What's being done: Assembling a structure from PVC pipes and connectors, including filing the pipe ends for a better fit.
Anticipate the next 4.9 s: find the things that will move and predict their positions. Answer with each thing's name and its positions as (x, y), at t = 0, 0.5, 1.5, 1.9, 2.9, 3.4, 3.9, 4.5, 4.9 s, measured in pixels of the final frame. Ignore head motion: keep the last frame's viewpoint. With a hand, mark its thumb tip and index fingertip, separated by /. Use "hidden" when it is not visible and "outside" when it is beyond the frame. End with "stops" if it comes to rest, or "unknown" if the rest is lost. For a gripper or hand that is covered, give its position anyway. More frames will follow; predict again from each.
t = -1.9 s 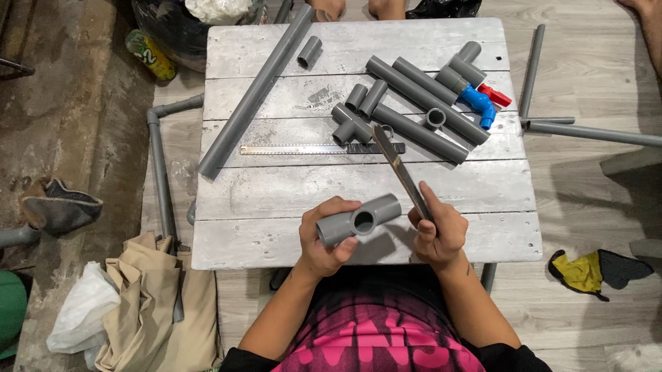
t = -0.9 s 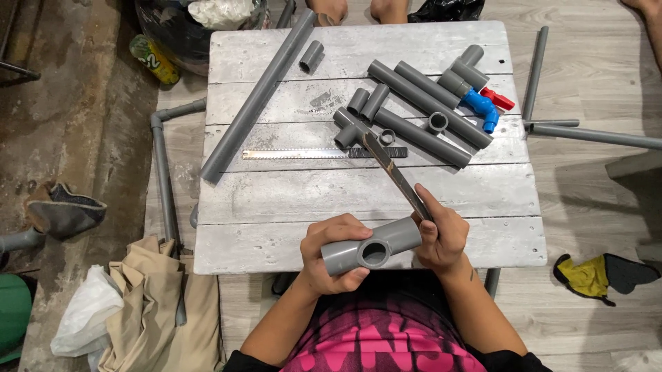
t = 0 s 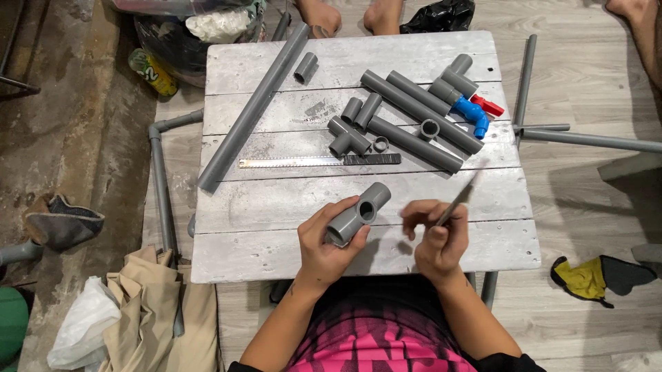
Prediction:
gray PVC tee with short side opening: (359, 214) (359, 212) (350, 202) (331, 193) (325, 190) (324, 192) (304, 192) (314, 220) (329, 228)
flat dark file: (455, 204) (382, 243) (396, 196) (388, 199) (366, 226) (364, 224) (363, 224) (378, 221) (376, 239)
left hand: (369, 222)/(358, 197) (370, 224)/(357, 198) (364, 213)/(350, 192) (344, 206)/(330, 182) (330, 214)/(306, 175) (333, 215)/(288, 174) (326, 208)/(303, 172) (340, 215)/(310, 204) (353, 223)/(328, 215)
right hand: (446, 229)/(430, 219) (395, 262)/(373, 245) (429, 220)/(398, 220) (427, 222)/(410, 204) (379, 252)/(369, 227) (377, 250)/(364, 226) (401, 260)/(384, 236) (413, 253)/(400, 232) (377, 271)/(384, 248)

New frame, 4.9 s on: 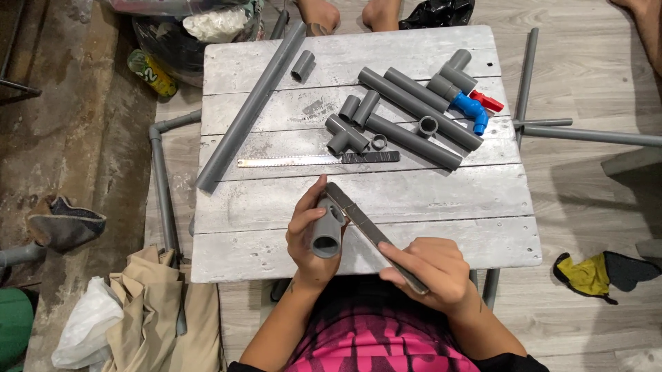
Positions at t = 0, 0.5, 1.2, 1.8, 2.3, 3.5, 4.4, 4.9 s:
gray PVC tee with short side opening: (328, 226) (340, 234) (334, 215) (338, 210) (338, 207) (343, 209) stops
flat dark file: (374, 237) (358, 220) (353, 207) (353, 194) stops
left hand: (352, 222)/(327, 213) (363, 243)/(338, 225) (355, 212)/(340, 194) (370, 218)/(347, 191) (367, 216)/(345, 191) (366, 220)/(368, 212) (365, 221)/(366, 211) (364, 221)/(367, 203)
right hand: (376, 269)/(383, 246) (359, 261)/(361, 230) (360, 241)/(357, 212) (383, 230)/(369, 208) (381, 229)/(367, 207) (383, 234)/(363, 203) stops

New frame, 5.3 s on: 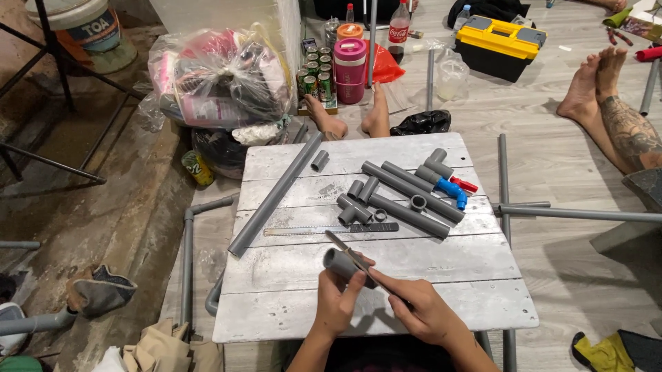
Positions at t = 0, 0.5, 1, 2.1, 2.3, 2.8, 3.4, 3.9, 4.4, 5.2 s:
gray PVC tee with short side opening: (346, 268) (352, 273) (345, 266) (356, 269) (355, 269) (373, 290) (341, 272) stops
flat dark file: (361, 265) (362, 262) (361, 263) (403, 270) (402, 265) (401, 256) (403, 257) (406, 260) (366, 266) (363, 271)
left hand: (363, 274)/(368, 261) (372, 283)/(375, 274) (368, 278)/(368, 261) (359, 281)/(347, 257) (357, 284)/(347, 252) (364, 299)/(363, 280) (338, 282)/(324, 261) (347, 280)/(334, 257) (352, 275)/(339, 253) (355, 276)/(339, 255)
right hand: (392, 303)/(370, 273) (386, 306)/(365, 273) (391, 299)/(369, 270) (437, 292)/(421, 277) (429, 286)/(416, 271) (397, 303)/(391, 274) (416, 274)/(411, 262) (427, 278)/(415, 261) (392, 296)/(371, 273) (383, 302)/(371, 287)

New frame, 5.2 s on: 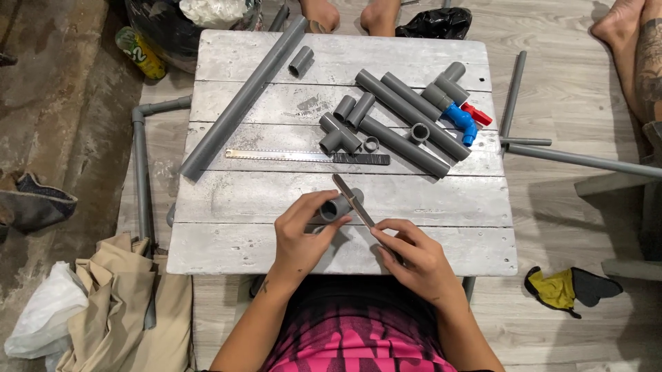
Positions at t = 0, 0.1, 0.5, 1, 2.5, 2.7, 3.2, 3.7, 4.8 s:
flat dark file: (363, 213) (364, 209) (367, 212) (362, 220) (386, 199) stops
small gray PVC ring: (370, 145) (370, 145) (370, 145) (370, 145) (373, 145) (377, 157) (353, 204) (352, 206) (356, 210)
left hand: (352, 216)/(336, 192) (355, 220)/(344, 197) (351, 222)/(336, 200) (354, 229)/(340, 207) (333, 220)/(311, 195) (335, 220)/(316, 194) (344, 219)/(327, 198) (345, 222)/(328, 199) (345, 222)/(328, 192)
right hand: (380, 244)/(369, 229) (380, 241)/(370, 225) (385, 243)/(376, 228) (381, 263)/(372, 245) (377, 151)/(376, 138) (379, 170)/(376, 148) (357, 212)/(352, 192) (355, 211)/(352, 195) (358, 219)/(358, 201)

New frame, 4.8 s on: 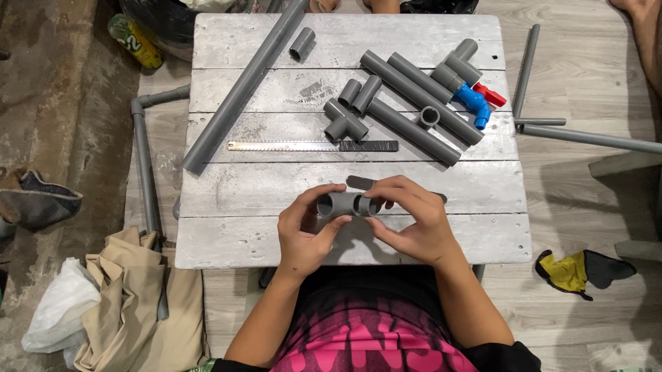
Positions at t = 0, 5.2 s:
gray PVC tee with short side opening: (340, 205) (363, 207)
small gray PVC ring: (365, 206) (378, 181)
long thin gray PVC pipe: (516, 114) (510, 168)
right hand: (367, 212)/(367, 194) (493, 237)/(499, 236)

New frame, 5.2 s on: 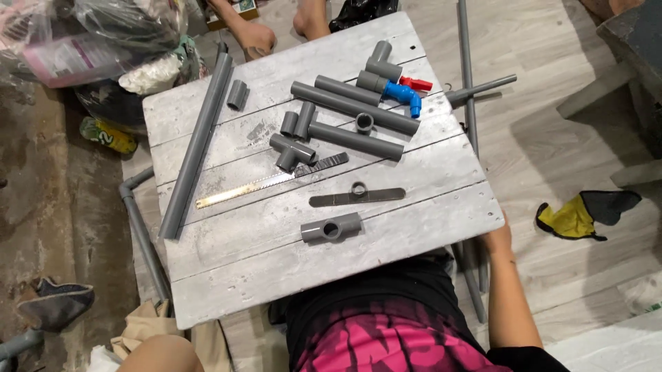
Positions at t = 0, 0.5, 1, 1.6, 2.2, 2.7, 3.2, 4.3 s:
gray PVC tee with short side opening: (331, 228) (331, 228) (331, 228) (331, 228) (331, 228) (331, 228) (331, 228) (346, 238)
small gray PVC ring: (359, 190) (359, 190) (359, 190) (369, 199) (382, 212) (380, 221) (372, 217) (215, 195)
long thin gray PVC pipe: (473, 139) (517, 118) (520, 84) (609, 66) (466, 54) (485, 61) (501, 88) (473, 112)
right hand: (486, 210)/(493, 207) (516, 190)/(523, 191) (526, 175)/(538, 159) (605, 118)/(586, 73) (469, 82)/(466, 22) (483, 90)/(498, 27) (476, 109)/(495, 43) (462, 145)/(488, 75)

